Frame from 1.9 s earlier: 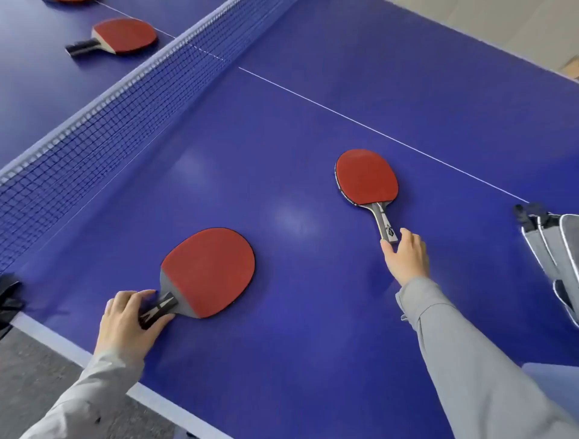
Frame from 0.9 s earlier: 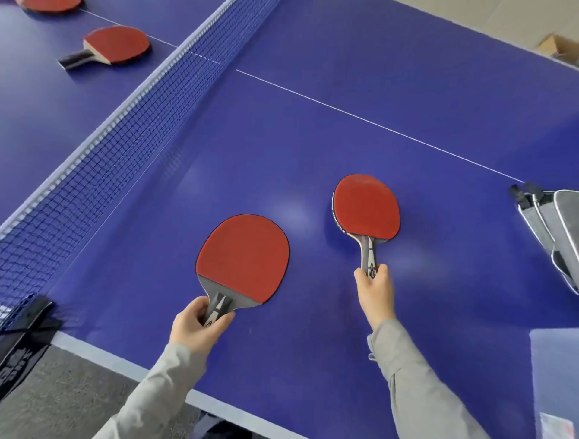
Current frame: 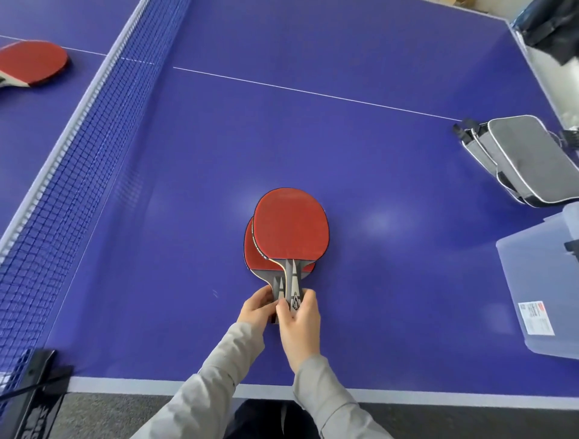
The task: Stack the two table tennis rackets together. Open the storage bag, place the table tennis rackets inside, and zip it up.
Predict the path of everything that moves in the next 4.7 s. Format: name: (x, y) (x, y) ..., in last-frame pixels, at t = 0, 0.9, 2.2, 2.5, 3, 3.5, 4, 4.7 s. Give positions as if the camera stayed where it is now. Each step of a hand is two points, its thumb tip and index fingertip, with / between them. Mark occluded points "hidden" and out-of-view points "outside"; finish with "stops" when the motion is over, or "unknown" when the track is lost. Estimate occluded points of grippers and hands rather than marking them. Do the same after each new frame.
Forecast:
red racket with dark handle: (270, 255) (277, 257) (174, 264) (171, 261) stops
red racket with silver-patterned handle: (290, 230) (270, 238) (163, 248) stops
left hand: (279, 303)/(284, 294) (268, 284)/(267, 289) (142, 302)/(141, 298) (147, 308)/(117, 294) (299, 284)/(281, 247) (487, 293)/(457, 249) outside outside/(551, 204)
right hand: (281, 298)/(288, 297) (309, 316)/(322, 288) (314, 312)/(327, 281) (320, 310)/(332, 280) (389, 302)/(404, 277) outside outside outside

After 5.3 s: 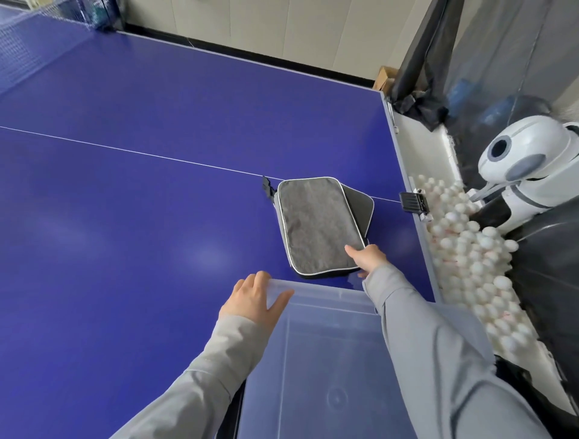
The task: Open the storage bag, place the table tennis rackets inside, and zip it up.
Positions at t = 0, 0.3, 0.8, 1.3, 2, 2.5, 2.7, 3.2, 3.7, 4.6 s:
gray zippered racket bag: (319, 225) (326, 216) (295, 183) (13, 248) outside outside outside outside outside outside
left hand: (287, 283)/(267, 278) (287, 282)/(268, 276) (198, 233)/(210, 236) outside outside outside outside outside outside outside
right hand: (345, 245)/(366, 252) (351, 221)/(368, 227) (340, 225)/(354, 221) (60, 288)/(68, 265) outside outside outside outside outside outside

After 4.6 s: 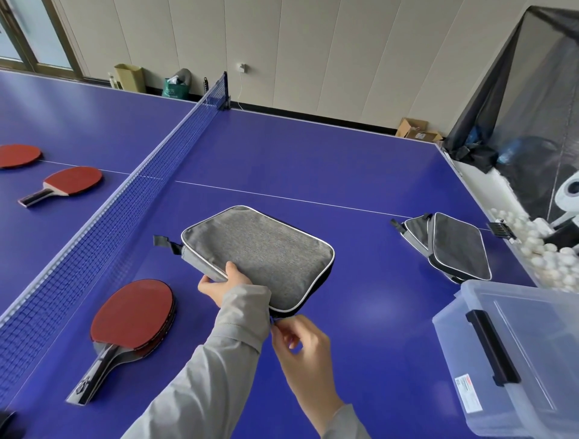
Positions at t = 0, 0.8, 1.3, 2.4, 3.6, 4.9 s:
red racket with dark handle: (137, 331) (137, 331) (137, 331) (137, 331) (137, 331) (179, 317)
red racket with silver-patterned handle: (129, 320) (129, 320) (129, 320) (129, 320) (129, 320) (173, 307)
gray zippered racket bag: (259, 257) (302, 301) (302, 326) (279, 357) stops
left hand: (227, 263)/(211, 274) (270, 292)/(253, 281) (313, 325)/(301, 304) (201, 365)/(199, 341) (158, 361)/(133, 340) (169, 362)/(155, 376)
right hand: (273, 326)/(273, 335) (349, 301)/(330, 296) (310, 334)/(306, 320) (350, 387)/(358, 381) (314, 390)/(325, 358) (334, 400)/(346, 370)

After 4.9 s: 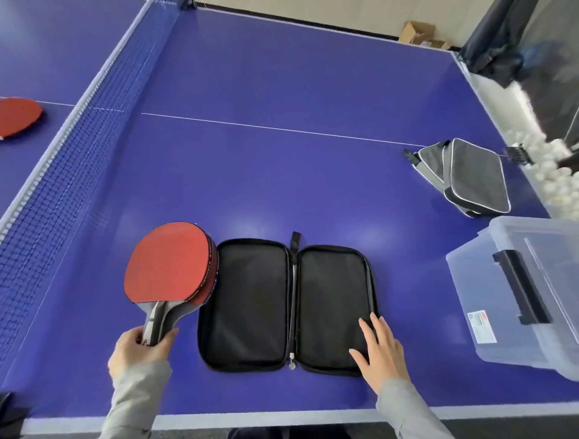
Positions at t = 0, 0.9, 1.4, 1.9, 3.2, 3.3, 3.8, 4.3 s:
red racket with dark handle: (176, 279) (335, 292) (335, 292) (335, 294) hidden hidden hidden hidden
red racket with silver-patterned handle: (166, 269) (327, 281) (328, 282) (328, 282) hidden hidden hidden hidden
gray zippered racket bag: (289, 306) (289, 306) (289, 306) (289, 306) (335, 303) (334, 305) (331, 305) (338, 309)
left hand: (174, 328)/(160, 345) (339, 331)/(325, 331) (346, 337)/(323, 331) (214, 345)/(181, 349) (354, 335)/(341, 320) (321, 318)/(302, 302) (319, 292)/(302, 291) (335, 296)/(313, 294)
right hand: (351, 344)/(361, 315) (372, 345)/(383, 315) (372, 345)/(382, 316) (371, 345)/(382, 316) (370, 310)/(378, 309) (369, 312)/(377, 311) (371, 313)/(377, 295) (379, 312)/(379, 296)

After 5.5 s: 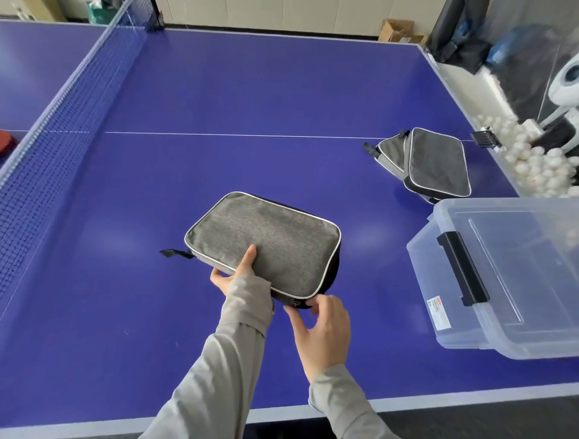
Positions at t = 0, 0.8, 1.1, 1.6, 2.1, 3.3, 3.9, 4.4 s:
gray zippered racket bag: (265, 246) (260, 244) (266, 249) (279, 273) (267, 289) (250, 294) (220, 235) (224, 254)
left hand: (255, 245)/(226, 262) (240, 240)/(211, 251) (247, 246)/(218, 240) (258, 272)/(242, 239) (250, 293)/(245, 241) (251, 286)/(251, 238) (201, 240)/(179, 235) (206, 260)/(189, 257)
right hand: (287, 303)/(307, 305) (334, 291)/(337, 294) (354, 269)/(357, 273) (346, 249)/(344, 247) (353, 239)/(351, 236) (300, 219)/(298, 211) (284, 264)/(298, 248) (266, 280)/(294, 265)

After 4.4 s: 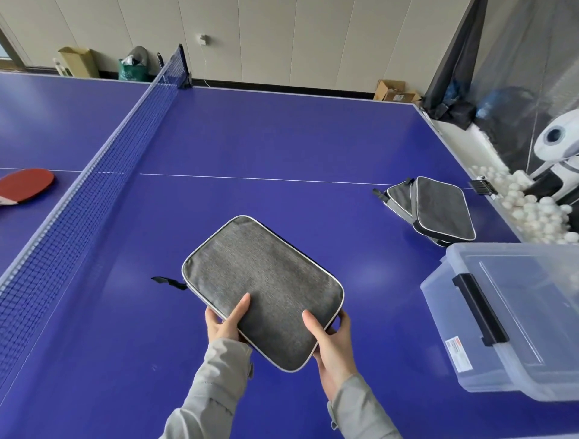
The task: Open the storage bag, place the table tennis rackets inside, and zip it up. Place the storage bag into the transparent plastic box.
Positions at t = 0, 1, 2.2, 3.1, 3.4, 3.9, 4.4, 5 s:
gray zippered racket bag: (263, 291) (110, 362) (110, 365) hidden hidden hidden hidden hidden
left hand: (247, 296)/(227, 292) (99, 391)/(92, 398) (257, 372)/(237, 380) (527, 330)/(472, 290) (504, 303)/(457, 271) (505, 305)/(453, 281) (496, 314)/(475, 287) (485, 312)/(476, 287)
right hand: (302, 316)/(324, 303) (161, 352)/(185, 330) (289, 348)/(307, 322) outside outside outside outside outside

